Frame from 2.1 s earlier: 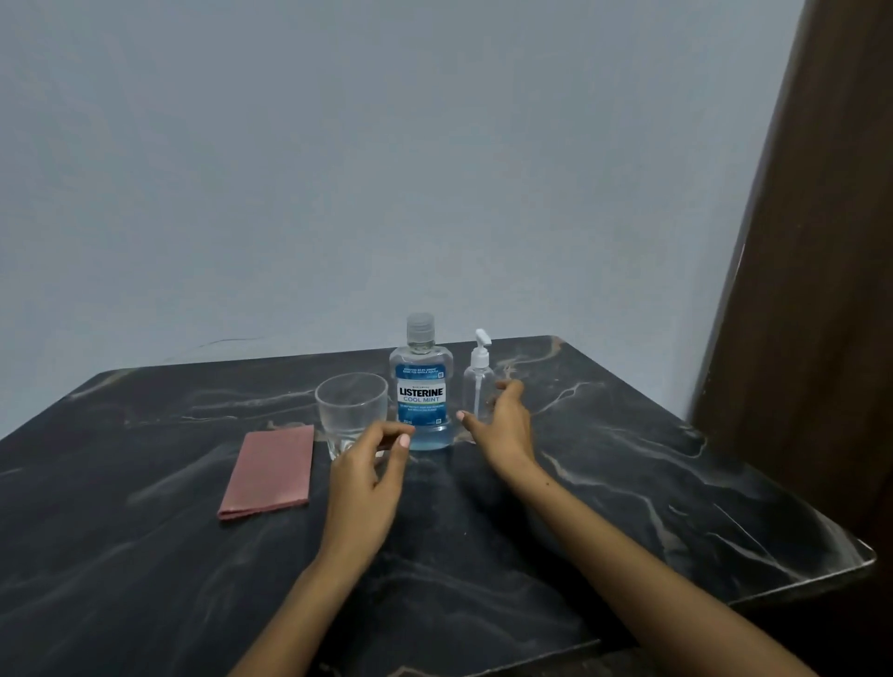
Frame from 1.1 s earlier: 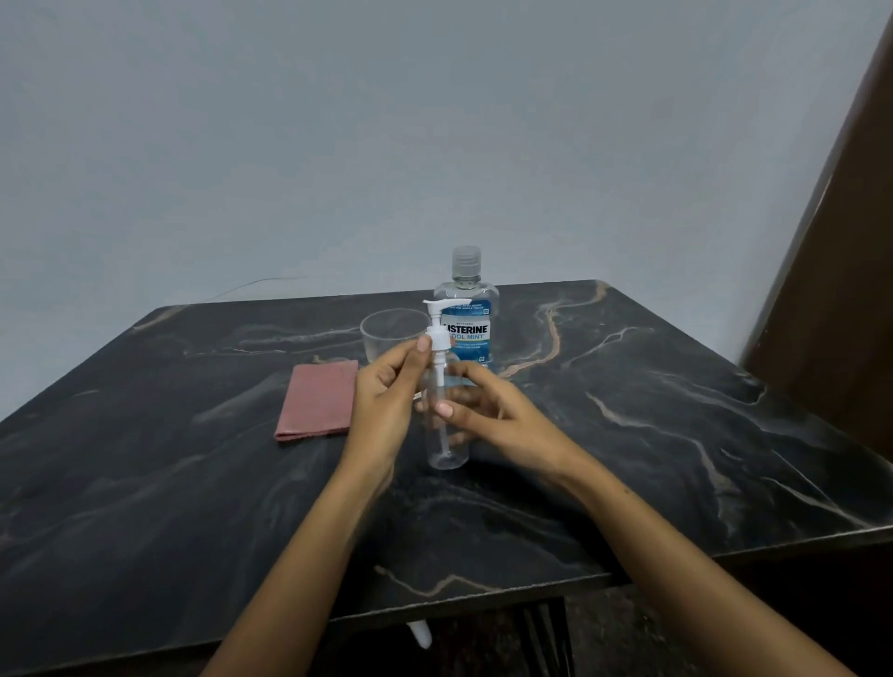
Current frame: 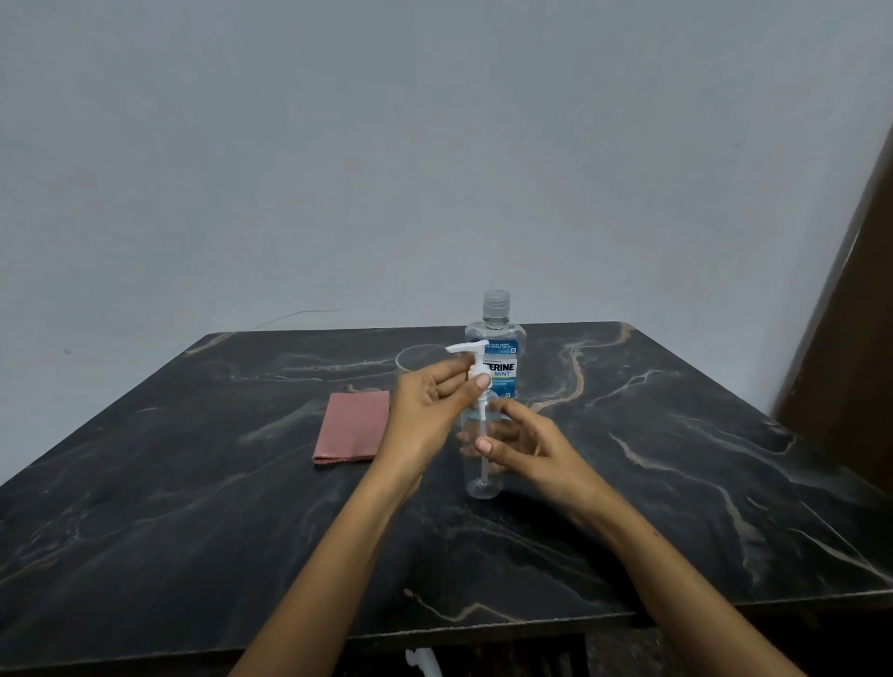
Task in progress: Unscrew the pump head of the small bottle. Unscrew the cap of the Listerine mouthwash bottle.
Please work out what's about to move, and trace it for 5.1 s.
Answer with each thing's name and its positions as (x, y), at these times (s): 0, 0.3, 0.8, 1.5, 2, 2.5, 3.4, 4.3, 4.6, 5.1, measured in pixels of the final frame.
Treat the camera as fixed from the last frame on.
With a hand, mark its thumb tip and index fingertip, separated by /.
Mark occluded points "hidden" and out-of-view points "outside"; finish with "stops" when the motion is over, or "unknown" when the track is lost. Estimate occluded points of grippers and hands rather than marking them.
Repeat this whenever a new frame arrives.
small clear plastic bottle: (483, 445) (485, 442) (485, 440) (489, 445) (488, 449) (476, 453) (460, 451) (497, 454) stops
white pump head with tube: (479, 371) (485, 368) (485, 353) (440, 261) (414, 392) (436, 443) (432, 462) (441, 466) stops
Listerine mouthwash bottle: (498, 367) (498, 367) (498, 367) (498, 367) (498, 367) (498, 367) (498, 367) (498, 367) (498, 367) (516, 373)
translucent mouthwash cap: (497, 304) (497, 304) (497, 304) (497, 304) (497, 304) (497, 304) (497, 304) (497, 304) (497, 304) (523, 307)
left hand: (488, 378)/(482, 351) (485, 381)/(474, 355) (502, 361)/(484, 340) (457, 266)/(436, 252) (428, 381)/(409, 383) (457, 433)/(436, 431) (446, 438)/(426, 428) (451, 355)/(447, 359) (497, 326)/(463, 295) (542, 319)/(521, 300)
right hand: (475, 440)/(469, 400) (477, 438)/(473, 399) (476, 445)/(477, 406) (477, 453)/(482, 416) (478, 455)/(483, 415) (469, 470)/(472, 420) (466, 481)/(471, 428) (544, 401)/(547, 377) (534, 391)/(542, 369) (548, 386)/(561, 357)

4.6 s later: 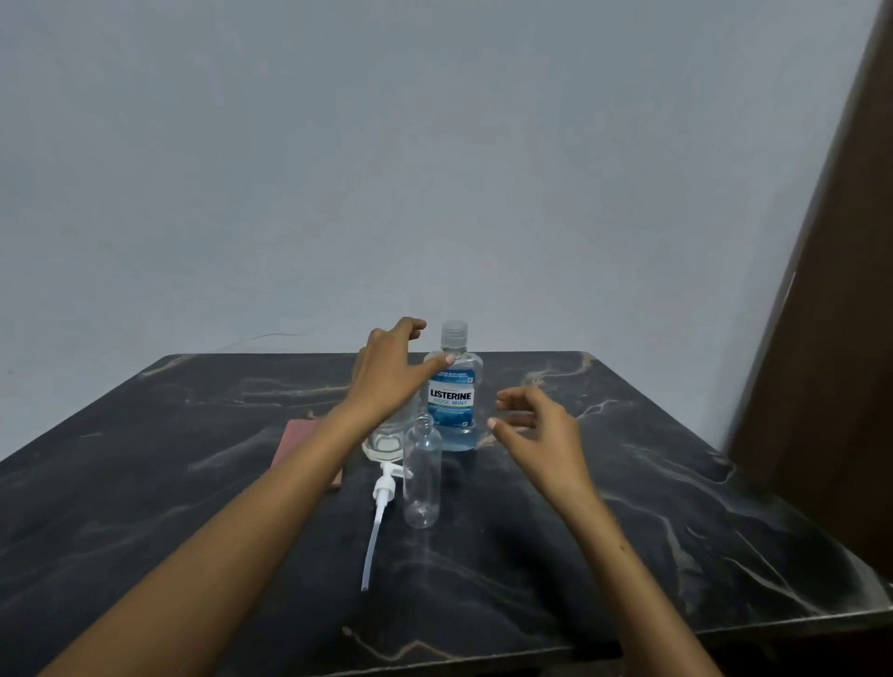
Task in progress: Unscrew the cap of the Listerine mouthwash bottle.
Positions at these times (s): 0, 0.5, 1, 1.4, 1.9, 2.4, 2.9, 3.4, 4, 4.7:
Listerine mouthwash bottle: (452, 398) (472, 401) (522, 450) (509, 458) (503, 455) (501, 454) stops
translucent mouthwash cap: (453, 335) (480, 337) (527, 362) (518, 375) (510, 373) (509, 371) (507, 368) (493, 339) (516, 484) (542, 542)
left hand: (455, 354)/(424, 323) (498, 349)/(480, 329) (550, 378)/(524, 353) (540, 389)/(526, 355) (526, 381)/(521, 351) (533, 385)/(515, 339) (530, 369)/(513, 343) (519, 336)/(499, 312) (524, 483)/(514, 460) (462, 462)/(414, 420)
right hand: (489, 418)/(498, 397) (504, 413)/(517, 385) (518, 442)/(550, 385) (509, 448)/(536, 398) (502, 447)/(527, 396) (499, 444)/(527, 396) (496, 447)/(526, 398) (492, 453)/(528, 392) (518, 508)/(524, 466) (515, 510)/(556, 421)

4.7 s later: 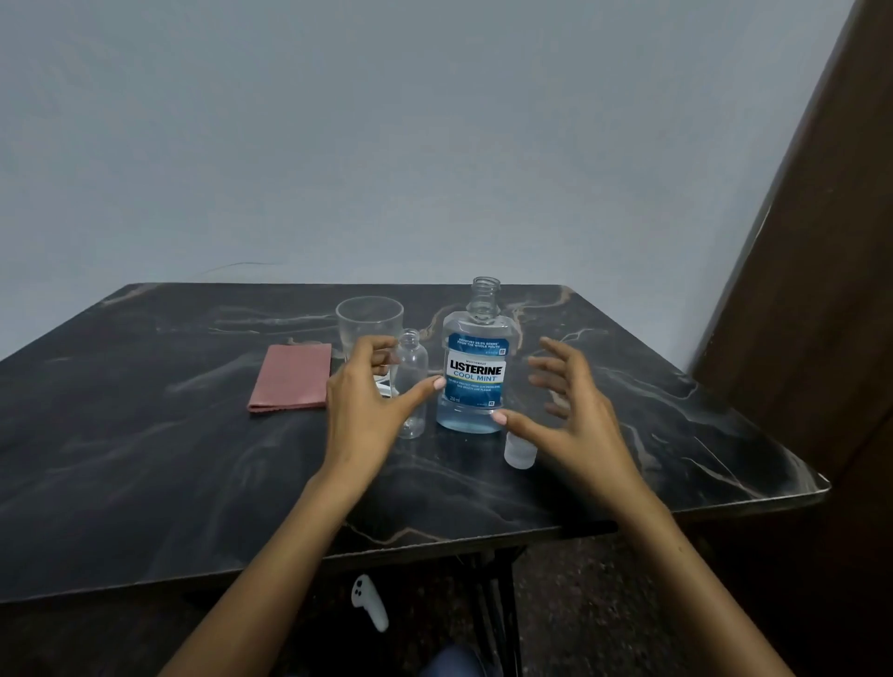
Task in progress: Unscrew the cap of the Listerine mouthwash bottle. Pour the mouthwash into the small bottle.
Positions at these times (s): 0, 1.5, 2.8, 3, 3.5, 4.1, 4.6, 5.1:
small clear plastic bottle: (410, 385) (372, 387) (371, 377) stops
Listerine mouthwash bottle: (476, 368) (477, 360) (491, 337) (494, 334) (494, 329) (492, 317) stops
left hand: (444, 378)/(397, 340) (427, 386)/(392, 354) stops
right hand: (496, 418)/(536, 339) (485, 364)/(447, 301) (502, 333)/(438, 288) (506, 330)/(442, 287) (503, 326)/(437, 285) (502, 315)/(428, 278) stops

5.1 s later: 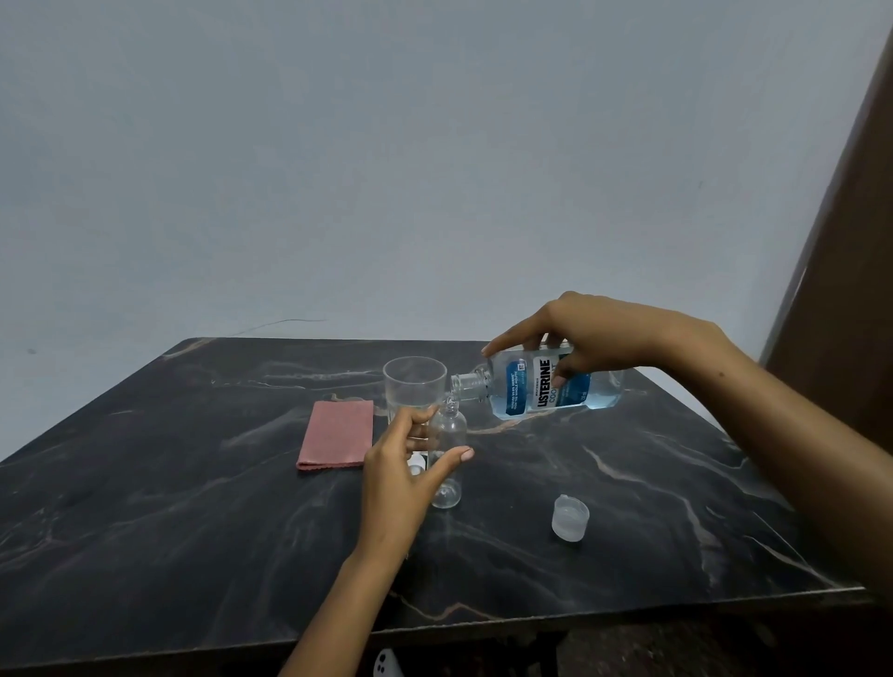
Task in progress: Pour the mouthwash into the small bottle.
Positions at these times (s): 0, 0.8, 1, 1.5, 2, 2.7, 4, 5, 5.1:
Listerine mouthwash bottle: (546, 381) (545, 382) (546, 381) (547, 381) (545, 378) (543, 375) (543, 371) (540, 365) (539, 364)
right hand: (551, 378)/(477, 346) (549, 378)/(475, 345) (551, 378)/(477, 345) (551, 378)/(477, 345) (551, 375)/(474, 344) (550, 366)/(472, 343) (550, 365)/(471, 342) (543, 359)/(467, 339) (543, 358)/(464, 340)

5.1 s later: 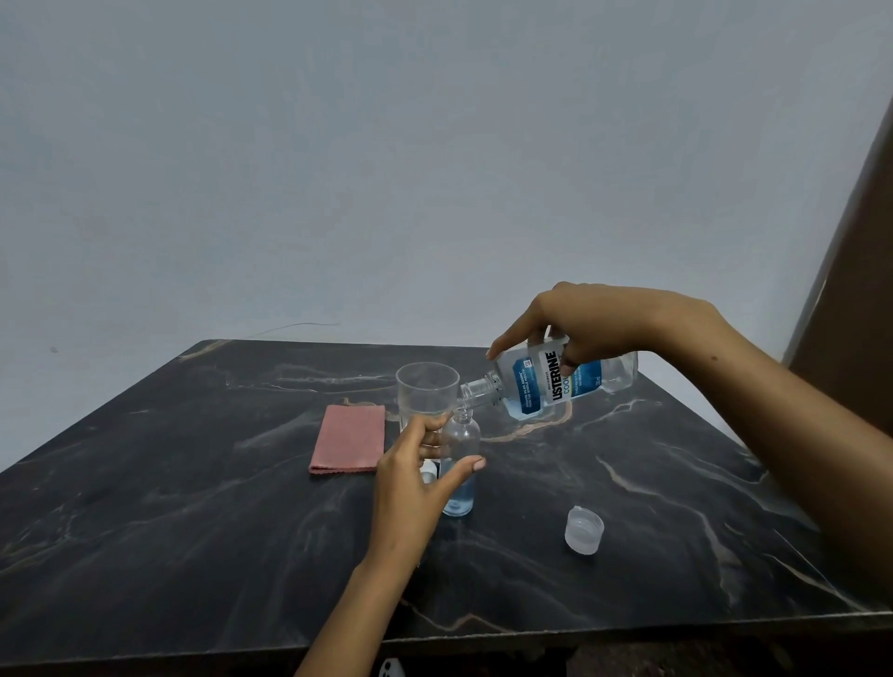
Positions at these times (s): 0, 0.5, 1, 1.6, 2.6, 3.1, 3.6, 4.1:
Listerine mouthwash bottle: (555, 373) (553, 367) (548, 362) (537, 350) (520, 336) (513, 327) (507, 322) (503, 319)
right hand: (559, 367)/(480, 347) (555, 357)/(476, 344) (550, 345)/(470, 343) (532, 334)/(464, 339) (511, 316)/(448, 342) (497, 310)/(440, 335) (478, 321)/(430, 330) (463, 330)/(429, 326)

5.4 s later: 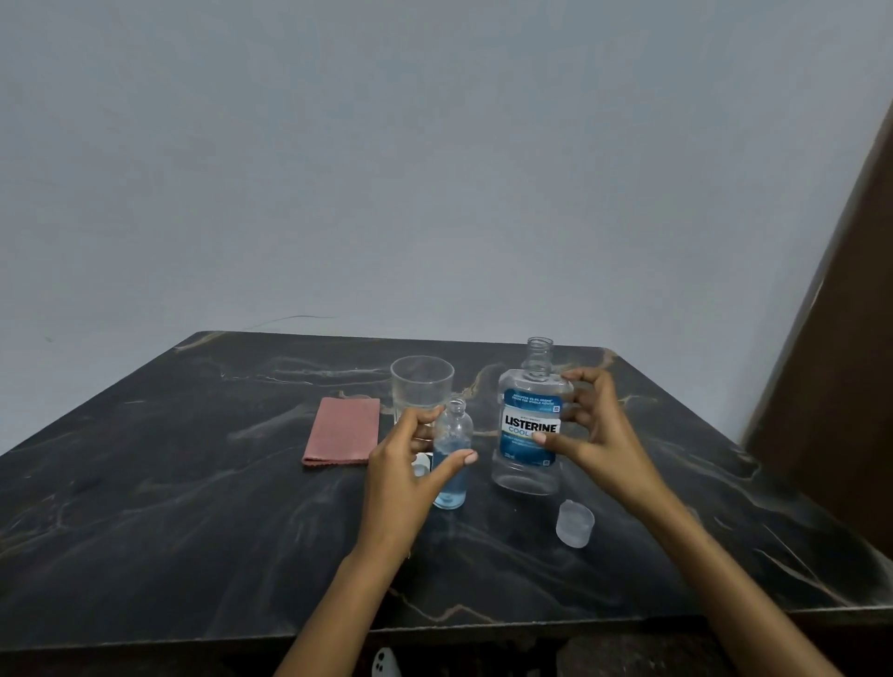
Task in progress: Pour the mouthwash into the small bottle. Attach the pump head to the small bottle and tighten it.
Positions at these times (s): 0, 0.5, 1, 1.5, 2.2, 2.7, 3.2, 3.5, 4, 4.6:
white pump head with tube: hidden hidden hidden (421, 456) (407, 348) (434, 316) (467, 401) (466, 401) (461, 403) (459, 405)
left hand: (477, 454)/(447, 413) (477, 455)/(450, 416) (428, 418)/(450, 415) (436, 449)/(434, 433) (415, 357)/(406, 338) (441, 327)/(431, 308) (479, 404)/(472, 396) (480, 407)/(461, 383) (474, 409)/(464, 385) (492, 407)/(460, 394)
right hand: (533, 437)/(560, 380) (534, 451)/(564, 395) (432, 463)/(465, 414) (438, 462)/(468, 420) (443, 470)/(471, 425) (443, 470)/(470, 422) stops

